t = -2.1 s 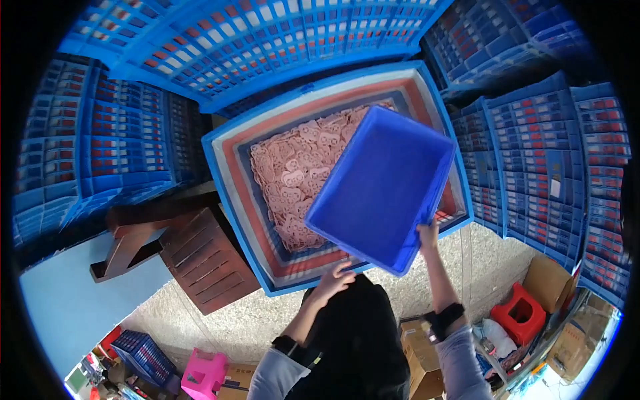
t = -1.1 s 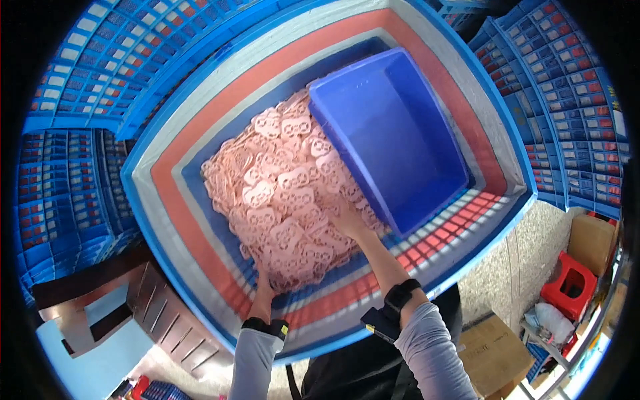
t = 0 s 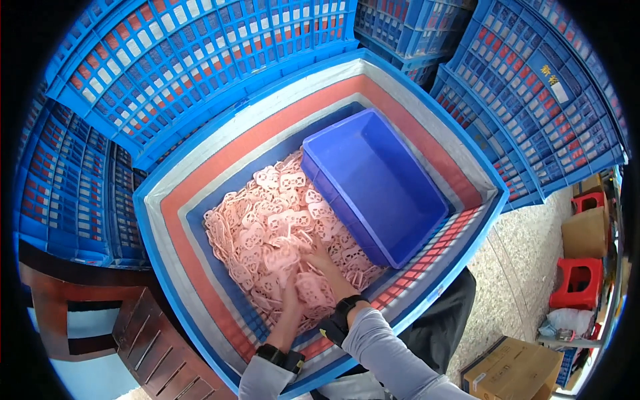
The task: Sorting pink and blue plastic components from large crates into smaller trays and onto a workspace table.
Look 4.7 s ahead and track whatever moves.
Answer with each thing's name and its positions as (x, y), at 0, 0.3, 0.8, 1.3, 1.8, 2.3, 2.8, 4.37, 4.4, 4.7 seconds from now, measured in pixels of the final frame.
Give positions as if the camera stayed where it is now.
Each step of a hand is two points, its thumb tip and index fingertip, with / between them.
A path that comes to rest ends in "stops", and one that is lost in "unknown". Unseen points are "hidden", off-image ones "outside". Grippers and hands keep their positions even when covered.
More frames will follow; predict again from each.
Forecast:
handful of pink plastic plates: (290, 258) (290, 242) (385, 170) (375, 181) (375, 181) hidden hidden hidden hidden hidden
handful of pink plastic plates: hidden hidden hidden (285, 283) (308, 243) (382, 181) (385, 187) hidden hidden hidden
left hand: (287, 272)/(292, 271) (294, 244)/(300, 239) (332, 165)/(313, 160) (265, 280)/(274, 278) (294, 240)/(306, 233) (335, 209)/(332, 203) (289, 287)/(297, 298) (257, 247)/(231, 254) (267, 243)/(234, 247) (301, 250)/(267, 227)
right hand: (299, 255)/(316, 230) (294, 239)/(300, 218) (381, 179)/(386, 164) (276, 255)/(296, 239) (299, 226)/(303, 227) (347, 177)/(351, 171) (329, 264)/(340, 255) (425, 235)/(427, 235) (427, 231)/(429, 233) (428, 231)/(432, 231)

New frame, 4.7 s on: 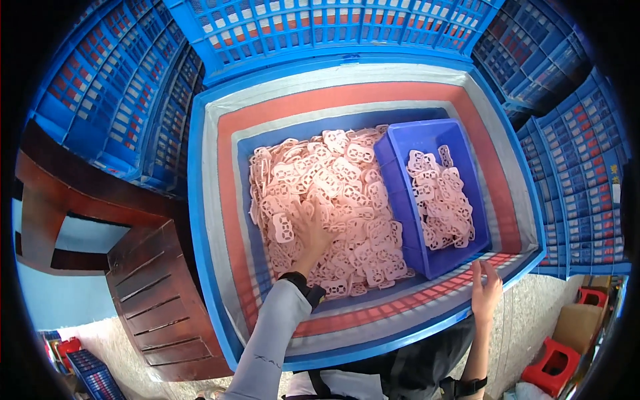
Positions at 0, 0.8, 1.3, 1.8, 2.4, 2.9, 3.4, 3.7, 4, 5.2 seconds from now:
handful of pink plastic plates: hidden hidden hidden (362, 164) (456, 188) hidden hidden hidden hidden hidden
handful of pink plastic plates: hidden hidden hidden hidden hidden hidden hidden (277, 161) (282, 158) (440, 176)
left hand: (340, 234)/(317, 199) (379, 231)/(375, 210) (391, 225)/(386, 209) (351, 174)/(339, 159) (276, 201)/(265, 205) (301, 205)/(284, 170) (275, 190)/(283, 162) (277, 198)/(287, 163) (283, 182)/(284, 154) (298, 171)/(279, 169)
right hand: (477, 264)/(478, 265) (466, 269)/(467, 265) (460, 261)/(463, 260) (472, 268)/(474, 265) (475, 268)/(477, 265) stops

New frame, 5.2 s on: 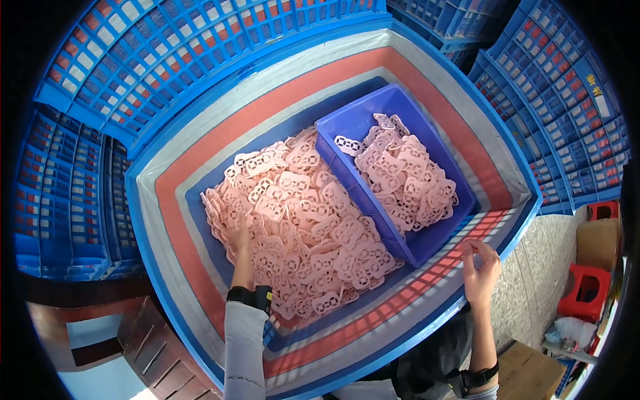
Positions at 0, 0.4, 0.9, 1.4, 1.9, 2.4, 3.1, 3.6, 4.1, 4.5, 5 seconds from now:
handful of pink plastic plates: hidden hidden hidden hidden (283, 189) (281, 196) (370, 169) (416, 170) hidden hidden hidden
handful of pink plastic plates: hidden hidden hidden hidden hidden hidden hidden hidden hidden (357, 240) (375, 251)
left hand: (254, 199)/(237, 202) (301, 207)/(260, 192) (304, 227)/(321, 203) (307, 223)/(311, 201) (304, 214)/(313, 193) (295, 241)/(310, 220) (348, 180)/(356, 154) (310, 185)/(300, 173) (347, 244)/(329, 210) (363, 254)/(353, 221) (372, 267)/(371, 240)

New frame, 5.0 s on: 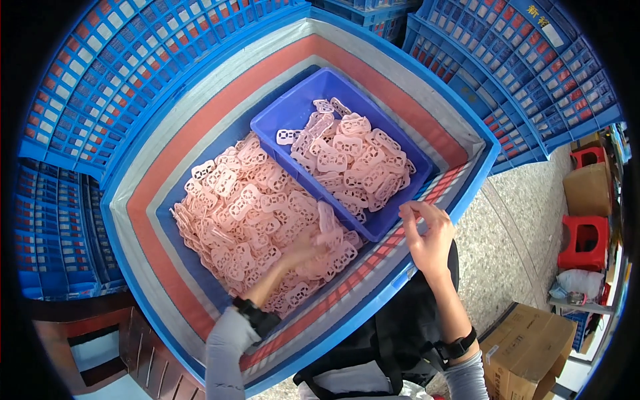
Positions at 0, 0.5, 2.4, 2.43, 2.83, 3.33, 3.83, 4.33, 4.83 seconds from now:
blue plastic bin: (342, 153) (342, 153) (342, 153) (342, 153) (342, 153) (342, 153) (342, 153) (340, 150) (318, 154)
handful of pink plastic plates: (326, 232) (345, 149) hidden hidden hidden hidden hidden hidden hidden
handful of pink plastic plates: hidden hidden hidden hidden (333, 235) (329, 232) (319, 187) (374, 131) hidden
left hand: (330, 249)/(326, 222) (319, 260)/(325, 219) (340, 217)/(322, 169) (335, 235)/(330, 194) (342, 251)/(348, 232) (327, 249)/(336, 225) (330, 188)/(314, 165) (319, 193)/(314, 192) (251, 208)/(251, 195)
right hand: (409, 213)/(408, 209) (408, 211)/(408, 207) (409, 211)/(409, 207) (409, 211)/(409, 207) (408, 212)/(407, 207) (407, 211)/(408, 207) (408, 212)/(408, 207) (397, 224)/(400, 220) (396, 225)/(405, 235)

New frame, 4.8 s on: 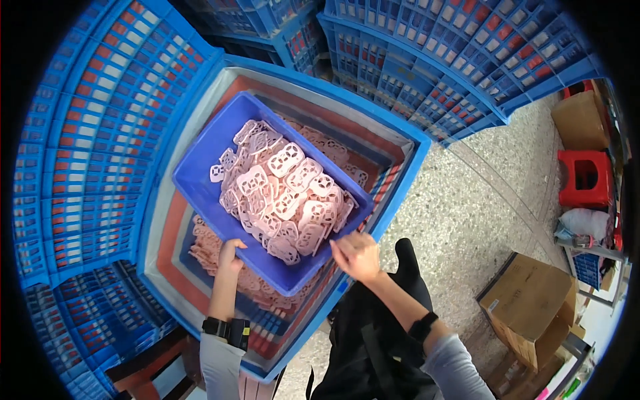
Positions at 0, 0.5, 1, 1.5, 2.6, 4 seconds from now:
blue plastic bin: (272, 192) (223, 333) hidden hidden hidden hidden
left hand: (241, 244)/(238, 233) (162, 388)/(164, 375) unknown
right hand: (331, 245)/(340, 250) (457, 385)/(435, 378) unknown

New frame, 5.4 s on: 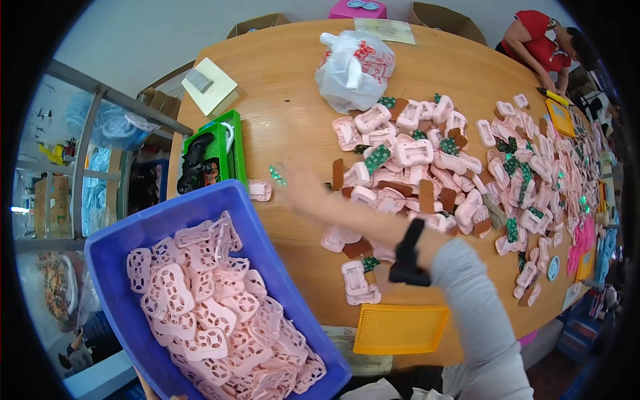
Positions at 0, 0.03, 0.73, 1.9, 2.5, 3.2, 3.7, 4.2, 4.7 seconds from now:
blue plastic bin: (212, 305) (216, 306) (235, 246) (223, 189) (196, 179) (169, 221) (370, 351) outside outside
left hand: (184, 399)/(150, 367) (183, 399)/(149, 367) (139, 299)/(107, 225) (247, 156)/(288, 70) (248, 159)/(333, 90) (59, 278)/(112, 116) outside outside outside
right hand: (297, 181)/(289, 162) (288, 213)/(279, 193) (396, 183)/(387, 163) (319, 247)/(294, 250) (249, 215)/(222, 217) (263, 220)/(234, 220) (413, 359)/(406, 340) outside outside

